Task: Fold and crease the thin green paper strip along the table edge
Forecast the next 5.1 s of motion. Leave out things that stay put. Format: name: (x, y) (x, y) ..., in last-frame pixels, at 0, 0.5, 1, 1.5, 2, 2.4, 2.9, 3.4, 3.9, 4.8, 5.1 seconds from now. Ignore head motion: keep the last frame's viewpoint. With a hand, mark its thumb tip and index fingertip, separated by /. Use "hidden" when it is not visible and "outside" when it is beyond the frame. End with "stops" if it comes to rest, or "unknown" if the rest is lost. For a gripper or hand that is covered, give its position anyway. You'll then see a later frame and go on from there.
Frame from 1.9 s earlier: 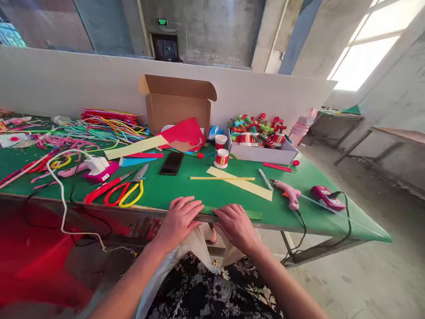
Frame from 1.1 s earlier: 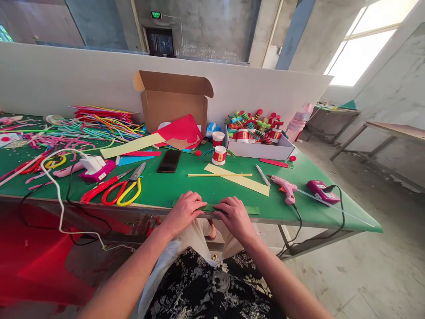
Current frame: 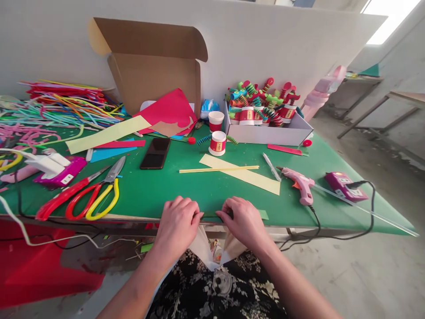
thin green paper strip: (215, 214) (214, 214) (212, 213) (209, 214) (217, 213) (216, 213) (218, 215) (211, 217) (210, 216) (205, 210) (203, 210)
left hand: (199, 210)/(196, 218) (198, 209)/(196, 217) (199, 209)/(201, 207) (210, 227)/(225, 213) (213, 228)/(225, 216) (214, 227)/(226, 216) (212, 227)/(226, 216) (207, 230)/(224, 222) (208, 230)/(227, 216) (176, 206)/(183, 199) (171, 209)/(178, 212)
right hand: (219, 211)/(225, 217) (219, 210)/(226, 216) (219, 212)/(225, 216) (227, 211)/(229, 218) (255, 210)/(256, 219) (255, 210)/(259, 219) (257, 210)/(262, 217) (240, 243)/(230, 223) (244, 238)/(244, 212) (201, 261)/(203, 210) (201, 261)/(202, 212)

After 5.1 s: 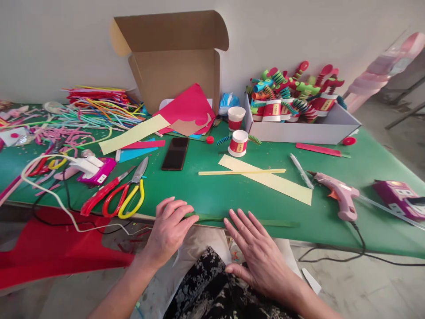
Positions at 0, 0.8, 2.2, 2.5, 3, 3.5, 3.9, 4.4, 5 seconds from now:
left hand: (192, 215)/(199, 219) (187, 210)/(185, 222) (233, 247)/(222, 218) (228, 243)/(222, 218) (197, 236)/(197, 212) (178, 218)/(186, 209) (191, 232)/(204, 221) (190, 216)/(193, 216) (191, 212)/(187, 220)
right hand: (223, 273)/(222, 221) (222, 262)/(222, 218) (232, 246)/(222, 217) (230, 246)/(221, 217) (229, 245)/(221, 219) (228, 246)/(221, 218) (228, 246)/(221, 219) (214, 221)/(206, 212) (211, 217)/(215, 222)

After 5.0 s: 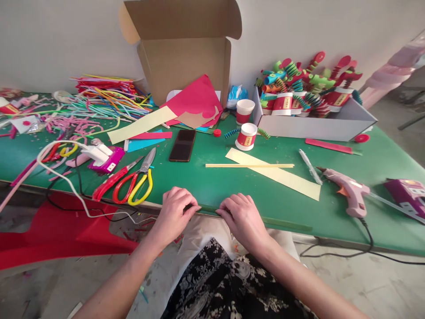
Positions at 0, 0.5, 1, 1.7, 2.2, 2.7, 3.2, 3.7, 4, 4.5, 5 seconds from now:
thin green paper strip: (234, 215) (233, 215) (234, 212) (235, 213) (236, 212) (237, 213) (235, 212) (236, 214) (233, 213) (238, 215) (249, 215)
left hand: (199, 203)/(195, 210) (199, 203)/(194, 208) (199, 201)/(194, 208) (198, 198)/(196, 203) (205, 226)/(212, 209) (204, 227)/(211, 205) (198, 221)/(204, 201) (200, 223)/(207, 203) (199, 226)/(206, 207) (199, 224)/(209, 206) (245, 248)/(252, 224)
right hand: (218, 208)/(222, 213) (218, 208)/(224, 213) (220, 206)/(222, 208) (220, 208)/(208, 206) (220, 208)/(208, 206) (220, 208)/(209, 206) (221, 207)/(209, 206) (222, 209)/(210, 202) (199, 250)/(201, 214) (248, 247)/(247, 217) (275, 245)/(278, 219)

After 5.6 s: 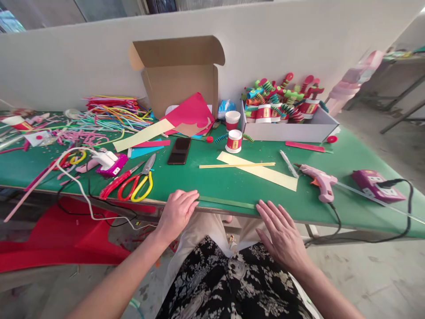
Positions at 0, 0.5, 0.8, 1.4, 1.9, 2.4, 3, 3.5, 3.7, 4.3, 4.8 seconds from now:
thin green paper strip: (230, 203) (251, 206) (296, 228) (243, 234) (243, 237) (246, 240) (238, 231) (236, 225) (237, 226) (228, 220) (222, 215)
left hand: (195, 203)/(200, 194) (210, 220)/(215, 217) (251, 255)/(244, 257) (267, 244)/(256, 238) (272, 250)/(262, 245) (272, 255)/(247, 252) (266, 251)/(251, 248) (265, 245)/(246, 243) (265, 246)/(245, 244) (266, 247)/(245, 246) (262, 244)/(245, 241)
right hand: (257, 226)/(257, 203) (241, 238)/(230, 217) (265, 248)/(245, 246) (256, 240)/(233, 259) (260, 260)/(241, 262) (257, 260)/(244, 263) (264, 264)/(246, 259) (268, 256)/(247, 259) (268, 269)/(250, 267) (264, 278)/(248, 255) (258, 261)/(246, 259)

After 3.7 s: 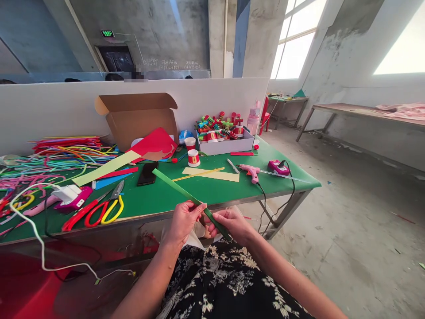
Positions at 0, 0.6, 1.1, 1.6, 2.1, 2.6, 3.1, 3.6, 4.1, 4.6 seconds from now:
thin green paper strip: (194, 198) (187, 197) (183, 196) (173, 189) (198, 184) (202, 182) (200, 185) (200, 200) (200, 195) (197, 196)
left hand: (210, 202)/(203, 212) (211, 203)/(203, 213) (209, 203)/(203, 210) (190, 195)/(184, 201) (209, 202)/(207, 208) (207, 205)/(209, 210) (194, 206)/(193, 214) (185, 205)/(184, 209) (181, 196)/(179, 198) (177, 198)/(180, 203)
right hand: (213, 213)/(208, 225) (211, 219)/(206, 218) (208, 213)/(206, 223) (227, 208)/(219, 214) (207, 209)/(203, 219) (205, 210)/(200, 218) (206, 206)/(204, 206) (190, 207)/(190, 205) (192, 200)/(191, 202) (191, 199)/(192, 202)

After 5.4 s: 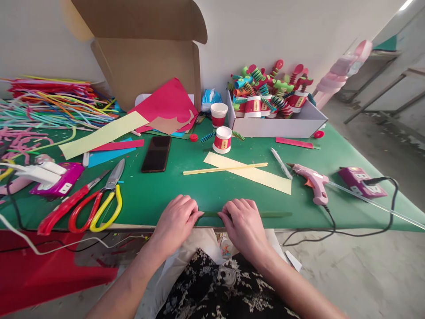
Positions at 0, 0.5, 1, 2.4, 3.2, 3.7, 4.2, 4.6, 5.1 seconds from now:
left hand: (201, 208)/(194, 218) (200, 209)/(195, 217) (200, 210)/(194, 216) (188, 204)/(188, 215) (182, 206)/(180, 216) (182, 207)/(180, 216) (185, 232)/(199, 216) (178, 231)/(189, 213) (183, 233)/(198, 215)
right hand: (221, 210)/(225, 217) (221, 209)/(225, 216) (220, 209)/(226, 216) (212, 229)/(205, 216) (212, 230)/(202, 215) (206, 232)/(201, 215) (208, 229)/(201, 214) stops

